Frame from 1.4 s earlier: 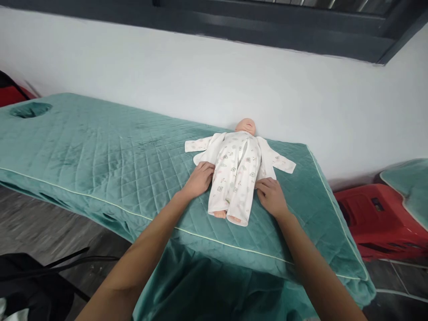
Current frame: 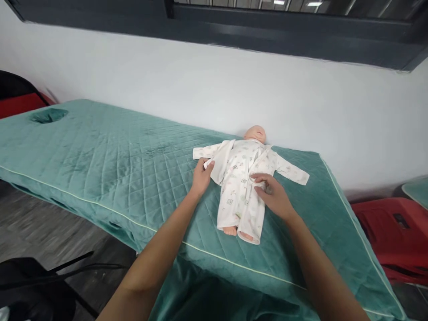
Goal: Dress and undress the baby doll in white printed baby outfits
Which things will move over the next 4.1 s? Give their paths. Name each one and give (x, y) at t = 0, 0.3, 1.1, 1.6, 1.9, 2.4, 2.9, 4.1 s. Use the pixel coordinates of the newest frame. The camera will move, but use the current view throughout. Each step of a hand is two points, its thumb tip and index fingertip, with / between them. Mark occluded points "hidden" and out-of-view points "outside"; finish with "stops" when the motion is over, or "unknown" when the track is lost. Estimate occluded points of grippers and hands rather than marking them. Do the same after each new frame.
left hand: (215, 163)/(214, 166) (253, 177)/(250, 180) (249, 140)/(249, 144) (253, 138)/(253, 139) (251, 139)/(254, 141) (252, 140)/(254, 140) stops
right hand: (258, 187)/(257, 184) (276, 161)/(272, 162) (260, 147)/(262, 147) (255, 142)/(258, 148) (258, 142)/(258, 147) (256, 140)/(252, 142) (256, 139)/(254, 143) (253, 146)/(255, 143)

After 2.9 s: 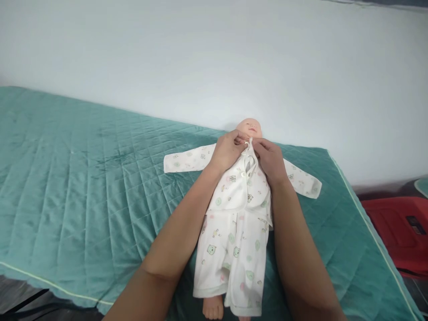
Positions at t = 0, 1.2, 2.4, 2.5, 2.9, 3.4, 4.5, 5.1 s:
left hand: (246, 145)/(249, 142) (245, 146)/(251, 141) (238, 146)/(248, 144) (238, 145)/(249, 143) (238, 151)/(252, 150) (244, 160)/(247, 159) (249, 160)/(249, 158) (249, 160)/(250, 159)
right hand: (253, 143)/(249, 147) (248, 152)/(250, 146) (254, 144)/(248, 146) (253, 145)/(248, 146) (258, 157)/(254, 152) (250, 166)/(255, 165) (252, 167)/(251, 160) (247, 174)/(251, 162)

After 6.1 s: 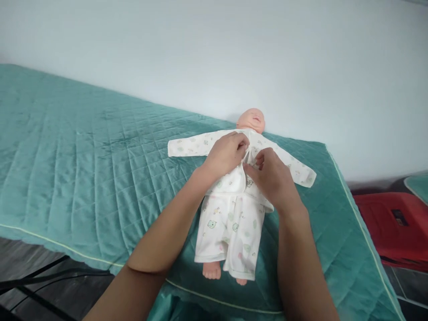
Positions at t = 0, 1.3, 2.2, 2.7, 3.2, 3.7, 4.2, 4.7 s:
left hand: (243, 147)/(249, 151) (251, 165)/(246, 166) (246, 166)/(243, 162) (242, 167)/(242, 165) (242, 168)/(243, 165) (243, 155)/(245, 153) (248, 156)/(252, 146) (255, 144)/(259, 134)
right hand: (246, 165)/(256, 162) (245, 170)/(249, 165) (238, 176)/(242, 162) (246, 168)/(245, 164) (249, 167)/(251, 163) (251, 165)/(245, 163) (249, 162)/(248, 147) (248, 157)/(251, 139)

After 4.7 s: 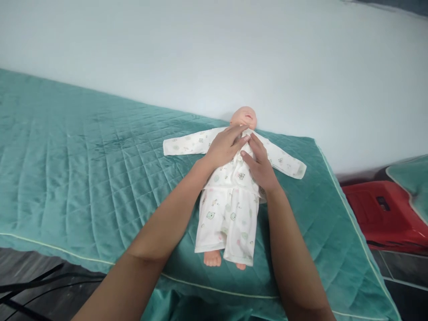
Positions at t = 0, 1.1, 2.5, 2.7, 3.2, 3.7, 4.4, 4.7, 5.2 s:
left hand: (249, 138)/(253, 129) (248, 140)/(247, 129) (239, 175)/(235, 183) (217, 176)/(218, 174) (168, 153)/(172, 139) (161, 151)/(162, 137) (196, 248)/(201, 227) (204, 250)/(208, 240) (198, 255)/(201, 253)
right hand: (243, 151)/(245, 135) (248, 133)/(241, 129) (265, 199)/(260, 182) (267, 203)/(259, 191) (296, 172)/(303, 162) (298, 175)/(300, 165) (248, 254)/(248, 223) (226, 249)/(221, 233) (230, 270)/(222, 268)

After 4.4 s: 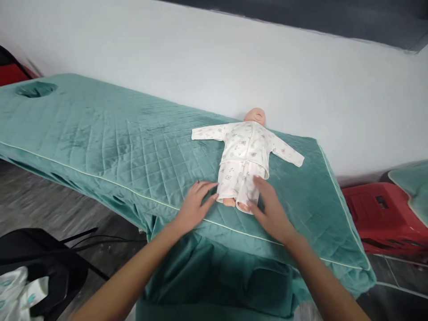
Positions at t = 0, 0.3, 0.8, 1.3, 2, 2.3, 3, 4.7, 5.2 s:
white baby garment with teal print: (20, 292) (20, 292) (20, 292) (20, 292) (20, 292) (20, 292) (20, 292) hidden (284, 296)
left hand: (216, 193)/(218, 184) (220, 198)/(223, 194) (216, 201)/(217, 201) (236, 206)/(242, 198) (235, 208)/(241, 202) (229, 207)/(233, 200) (221, 209)/(226, 201) unknown
right hand: (251, 201)/(252, 181) (235, 199)/(232, 190) (238, 205)/(233, 204) (253, 212)/(253, 202) (253, 216)/(252, 216) (252, 218)/(251, 215) (257, 219)/(256, 214) (254, 235)/(252, 217) unknown

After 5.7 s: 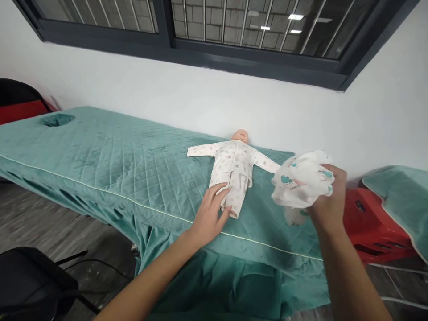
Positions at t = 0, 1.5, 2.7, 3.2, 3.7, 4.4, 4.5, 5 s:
white baby garment with teal print: (301, 183) (286, 193) stops
left hand: (229, 207)/(232, 190) (236, 145)/(237, 141) (236, 145)/(238, 147) (236, 148)/(239, 147) (233, 150)/(234, 153) (233, 156)/(235, 156) stops
right hand: (298, 180)/(314, 167) (239, 144)/(237, 143) (238, 153)/(237, 148) (238, 152)/(240, 148) (236, 158)/(240, 150) stops

